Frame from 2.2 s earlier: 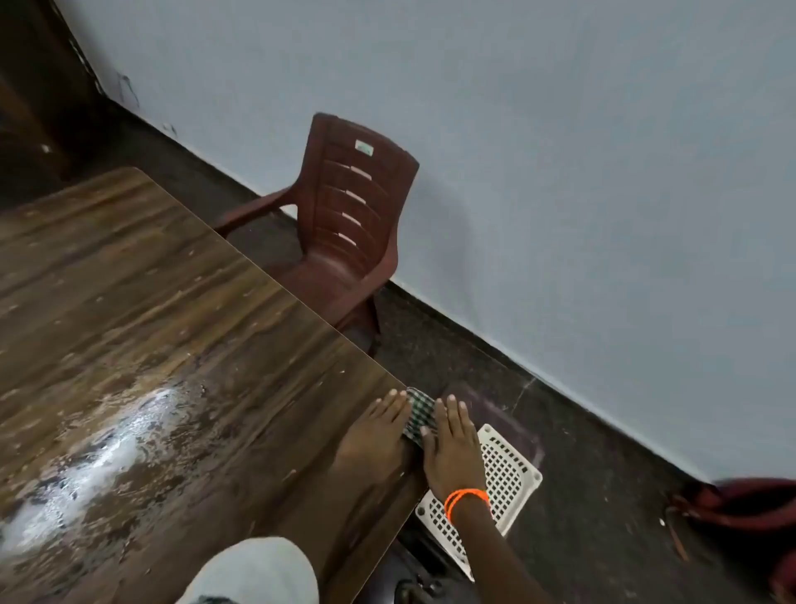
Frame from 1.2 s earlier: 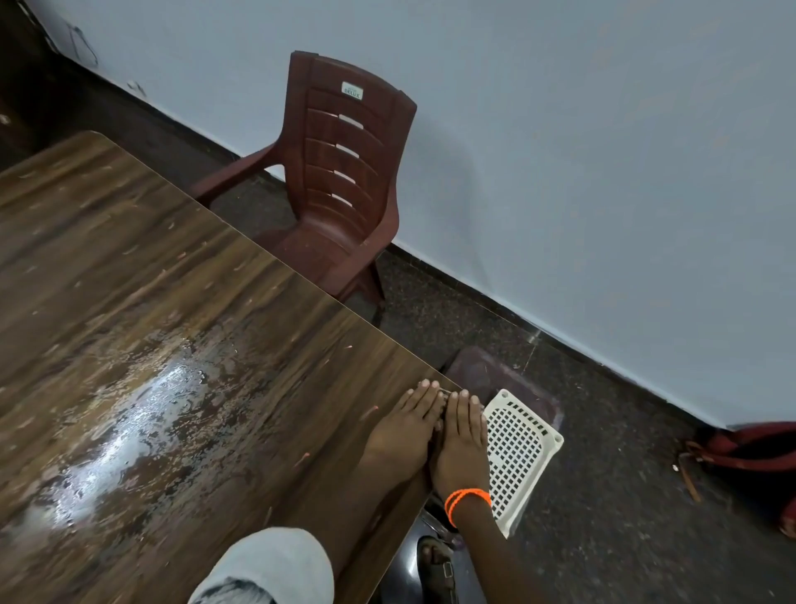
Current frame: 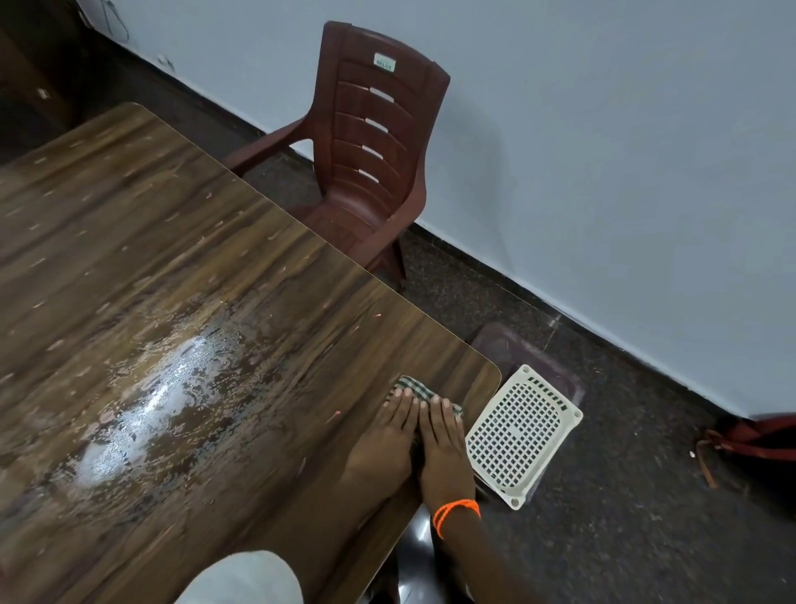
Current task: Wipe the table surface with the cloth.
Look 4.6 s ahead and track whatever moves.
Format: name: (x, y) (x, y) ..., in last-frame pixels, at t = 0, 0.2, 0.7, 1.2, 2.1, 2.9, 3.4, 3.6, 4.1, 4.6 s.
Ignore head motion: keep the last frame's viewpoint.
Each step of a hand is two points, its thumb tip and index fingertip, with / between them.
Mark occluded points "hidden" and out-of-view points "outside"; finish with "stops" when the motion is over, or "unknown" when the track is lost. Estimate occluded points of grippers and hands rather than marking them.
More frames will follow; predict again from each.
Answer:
green and white checkered cloth: (420, 397) (439, 400) (400, 418) (402, 405) (375, 457) (369, 495) (358, 460) (336, 509) (340, 502) (327, 559)
left hand: (407, 444)/(407, 409) (431, 455)/(425, 420) (380, 471)/(386, 434) (388, 447)/(389, 407) (361, 510)/(362, 458) (371, 562)/(363, 505) (346, 510)/(349, 456) (325, 576)/(328, 510) (322, 572)/(332, 501) outside/(318, 556)
right hand: (433, 447)/(427, 404) (453, 448)/(446, 407) (410, 470)/(402, 425) (411, 450)/(407, 409) (394, 509)/(379, 462) (390, 548)/(375, 502) (371, 511)/(364, 466) (355, 567)/(341, 517) (348, 554)/(351, 507) (349, 603)/(338, 554)

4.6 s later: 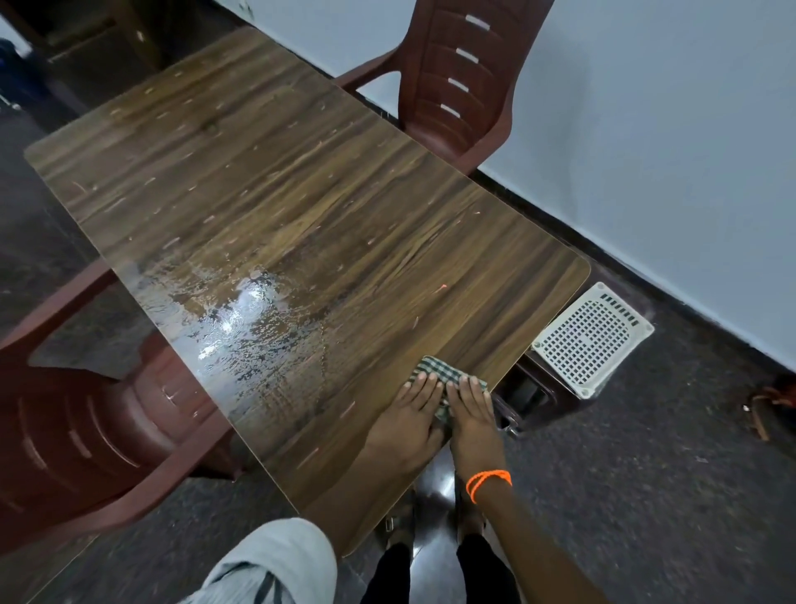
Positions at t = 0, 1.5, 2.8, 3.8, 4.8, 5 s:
green and white checkered cloth: (445, 382) (396, 438) (326, 490) (306, 469) (318, 401) (291, 383)
left hand: (440, 423)/(437, 380) (395, 494)/(389, 444) (308, 560)/(317, 503) (287, 533)/(295, 482) (300, 443)/(307, 407) (274, 418)/(281, 387)
right hand: (462, 417)/(450, 384) (419, 484)/(402, 442) (330, 547)/(325, 504) (309, 518)/(312, 483) (325, 435)/(325, 410) (301, 421)/(295, 397)

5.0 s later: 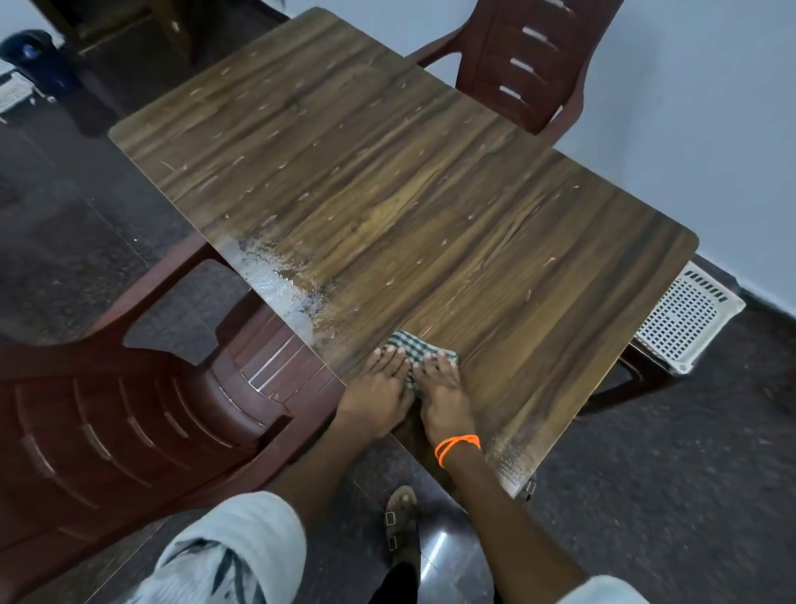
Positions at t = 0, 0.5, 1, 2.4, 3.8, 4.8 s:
green and white checkered cloth: (417, 354) (464, 353) (441, 352) (474, 292) (540, 244) (541, 228)
left hand: (410, 387)/(405, 359) (463, 387)/(452, 353) (459, 395)/(434, 362) (474, 320)/(464, 304) (548, 266)/(534, 245) (543, 264)/(537, 230)
right hand: (428, 392)/(417, 369) (479, 386)/(465, 364) (460, 386)/(441, 369) (490, 327)/(473, 307) (555, 269)/(542, 254) (561, 262)/(541, 239)

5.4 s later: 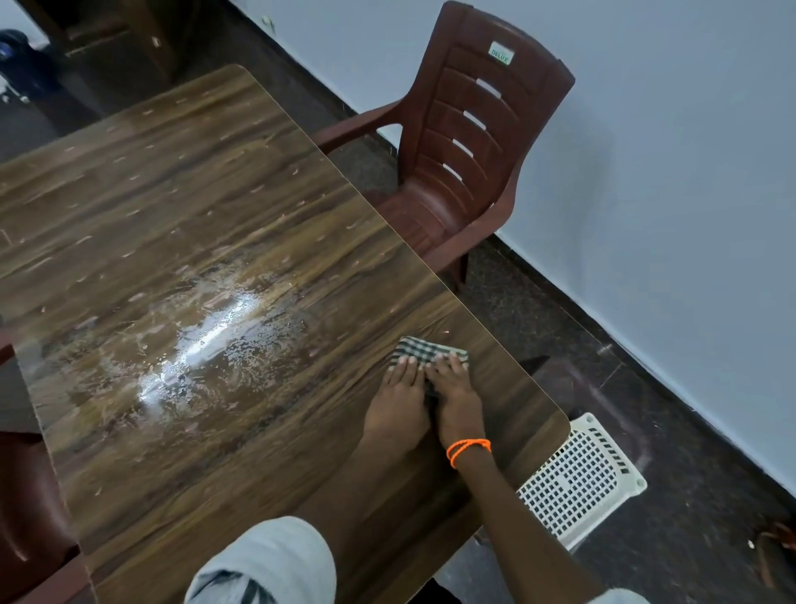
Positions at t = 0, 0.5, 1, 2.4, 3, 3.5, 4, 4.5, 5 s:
green and white checkered cloth: (429, 357) (473, 357) (456, 360) (413, 309) (404, 325) (393, 364) (348, 377) (327, 372) (324, 415)
left hand: (423, 399)/(420, 358) (464, 397)/(462, 365) (446, 401)/(448, 363) (391, 340)/(402, 305) (385, 357)/(392, 322) (382, 408)/(379, 362) (331, 423)/(336, 376) (309, 415)/(313, 371) (307, 468)/(311, 415)
right hand: (442, 388)/(428, 366) (494, 399)/(477, 367) (481, 398)/(458, 371) (429, 345)/(412, 320) (423, 360)/(406, 335) (420, 398)/(401, 373) (369, 418)/(352, 392) (345, 412)/(332, 386) (348, 453)/(334, 423)

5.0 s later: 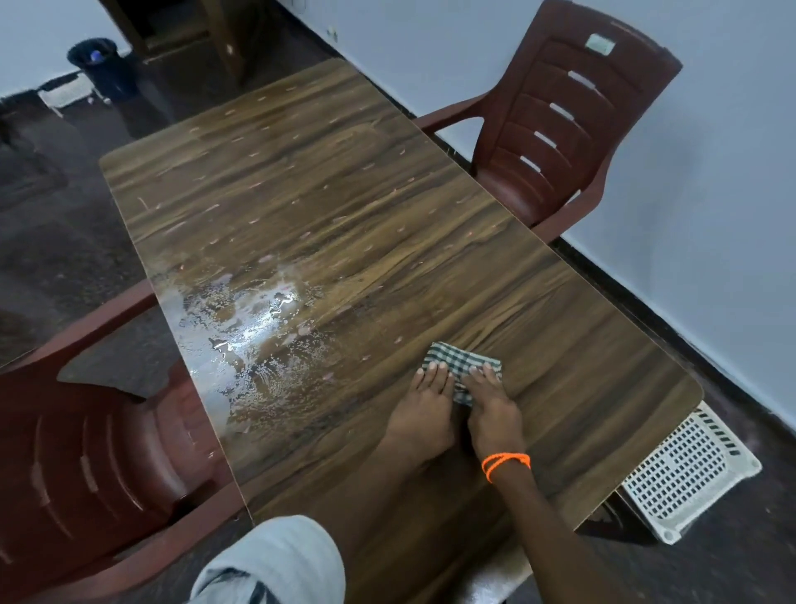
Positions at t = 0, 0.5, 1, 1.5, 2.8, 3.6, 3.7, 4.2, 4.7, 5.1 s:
green and white checkered cloth: (459, 367) (418, 399) (386, 387) (402, 396) (285, 472) (265, 472) (279, 461) (228, 409) (285, 380) (274, 401)
left hand: (450, 414)/(448, 366) (405, 453)/(407, 399) (371, 447)/(376, 390) (387, 443)/(390, 395) (239, 549)/(270, 492) (218, 554)/(248, 498) (234, 536)/(262, 483) (196, 460)/(215, 425) (250, 418)/(270, 388) (233, 457)/(260, 417)
right hand: (483, 405)/(465, 377) (433, 439)/(417, 415) (404, 427)/(388, 402) (414, 437)/(406, 407) (277, 536)/(281, 494) (240, 525)/(265, 487) (282, 509)/(283, 472) (228, 449)/(228, 423) (295, 416)/(291, 393) (288, 437)/(278, 412)

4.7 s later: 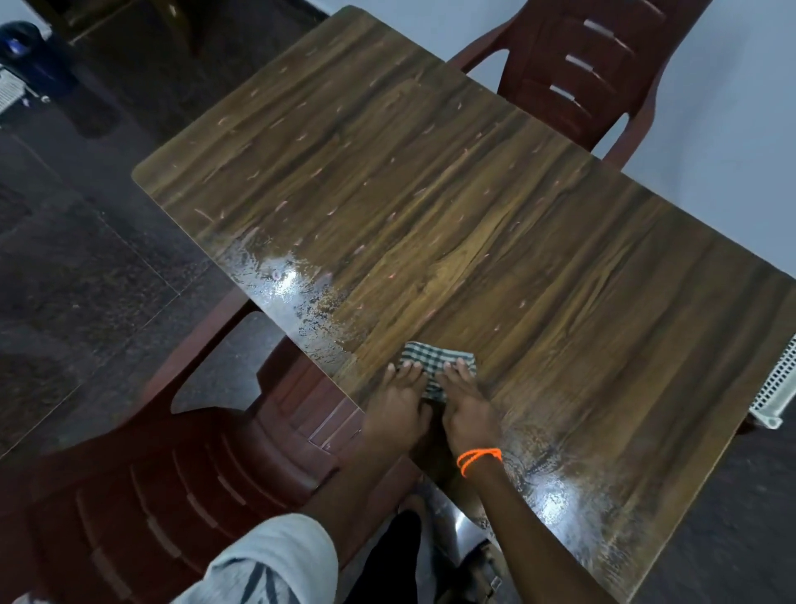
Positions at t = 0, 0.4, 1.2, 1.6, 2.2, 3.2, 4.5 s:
green and white checkered cloth: (435, 366) (432, 387) (462, 357) (482, 299) (523, 305) (502, 257) (570, 226)
left hand: (421, 408)/(421, 376) (418, 446)/(423, 405) (447, 409)/(449, 372) (466, 335)/(466, 307) (503, 337)/(507, 306) (483, 289)/(487, 262) (552, 250)/(558, 227)
right hand: (457, 397)/(441, 376) (458, 417)/(438, 397) (488, 398)/(467, 367) (501, 333)/(486, 309) (539, 348)/(528, 316) (516, 293)/(502, 266) (581, 263)/(571, 236)

